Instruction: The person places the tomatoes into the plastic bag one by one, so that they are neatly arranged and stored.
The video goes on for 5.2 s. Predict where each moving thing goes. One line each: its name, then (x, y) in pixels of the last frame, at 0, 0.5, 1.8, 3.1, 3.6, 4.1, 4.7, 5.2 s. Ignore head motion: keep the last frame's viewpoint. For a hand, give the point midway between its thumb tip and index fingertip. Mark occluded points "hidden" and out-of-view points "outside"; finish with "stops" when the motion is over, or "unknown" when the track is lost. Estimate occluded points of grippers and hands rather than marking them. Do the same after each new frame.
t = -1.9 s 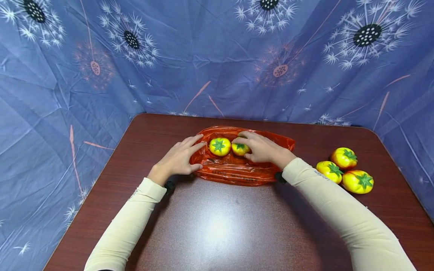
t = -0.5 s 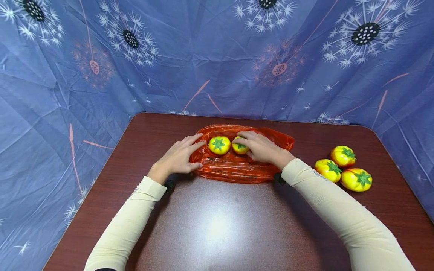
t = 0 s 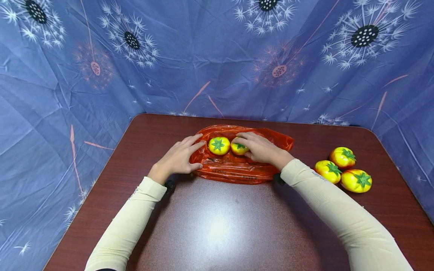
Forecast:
right hand: (242, 149) (245, 145) (319, 134) (328, 167) (324, 169) stops

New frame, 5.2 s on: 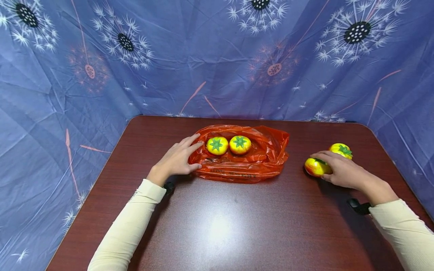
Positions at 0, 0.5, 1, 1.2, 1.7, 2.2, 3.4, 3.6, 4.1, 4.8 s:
yellow-red tomato with green stem: (317, 166) (317, 164) (315, 157) (316, 152) (312, 143) (288, 127) (257, 137) (258, 138) (260, 141) (258, 145)
right hand: (320, 167) (318, 165) (317, 159) (317, 154) (314, 146) (291, 130) (258, 139) (259, 140) (263, 143) (260, 146)

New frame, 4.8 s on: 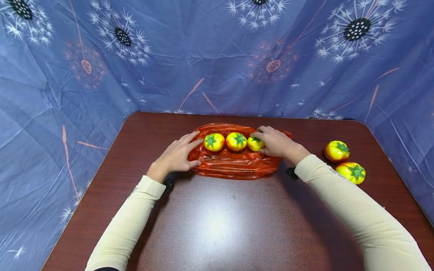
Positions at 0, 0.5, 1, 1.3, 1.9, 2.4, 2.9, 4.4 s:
right hand: (259, 144) (260, 143) (260, 138) (269, 131) (309, 126) (331, 137) (341, 146) (335, 146)

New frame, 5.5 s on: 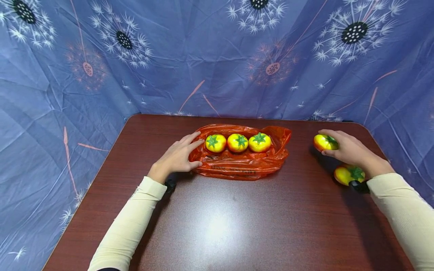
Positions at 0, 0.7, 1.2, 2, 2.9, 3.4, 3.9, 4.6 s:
yellow-red tomato with green stem: (326, 143) (313, 136) (303, 128) (276, 127) (245, 141) (231, 148) (227, 152) (225, 157)
right hand: (325, 143) (312, 138) (302, 130) (275, 131) (244, 144) (231, 151) (227, 153) (226, 159)

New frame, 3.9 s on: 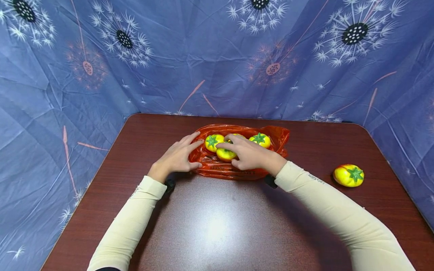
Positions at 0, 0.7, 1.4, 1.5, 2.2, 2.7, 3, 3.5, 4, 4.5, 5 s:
right hand: (227, 153) (226, 159) (227, 159) (230, 158) (271, 156) (305, 155) (322, 157) (350, 164) (356, 174) (351, 173) (351, 172)

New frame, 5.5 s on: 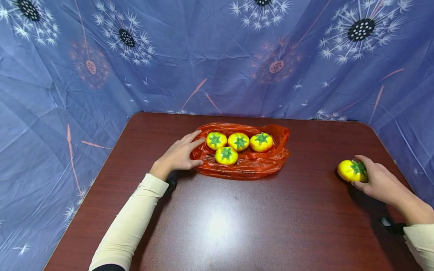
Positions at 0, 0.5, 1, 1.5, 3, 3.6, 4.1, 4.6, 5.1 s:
yellow-red tomato with green stem: (353, 171) (351, 170) (352, 171) (351, 162) (309, 139) (278, 141) (261, 146) (251, 151) (250, 153)
right hand: (358, 171) (357, 171) (356, 171) (357, 162) (313, 143) (283, 142) (264, 148) (255, 153) (253, 154)

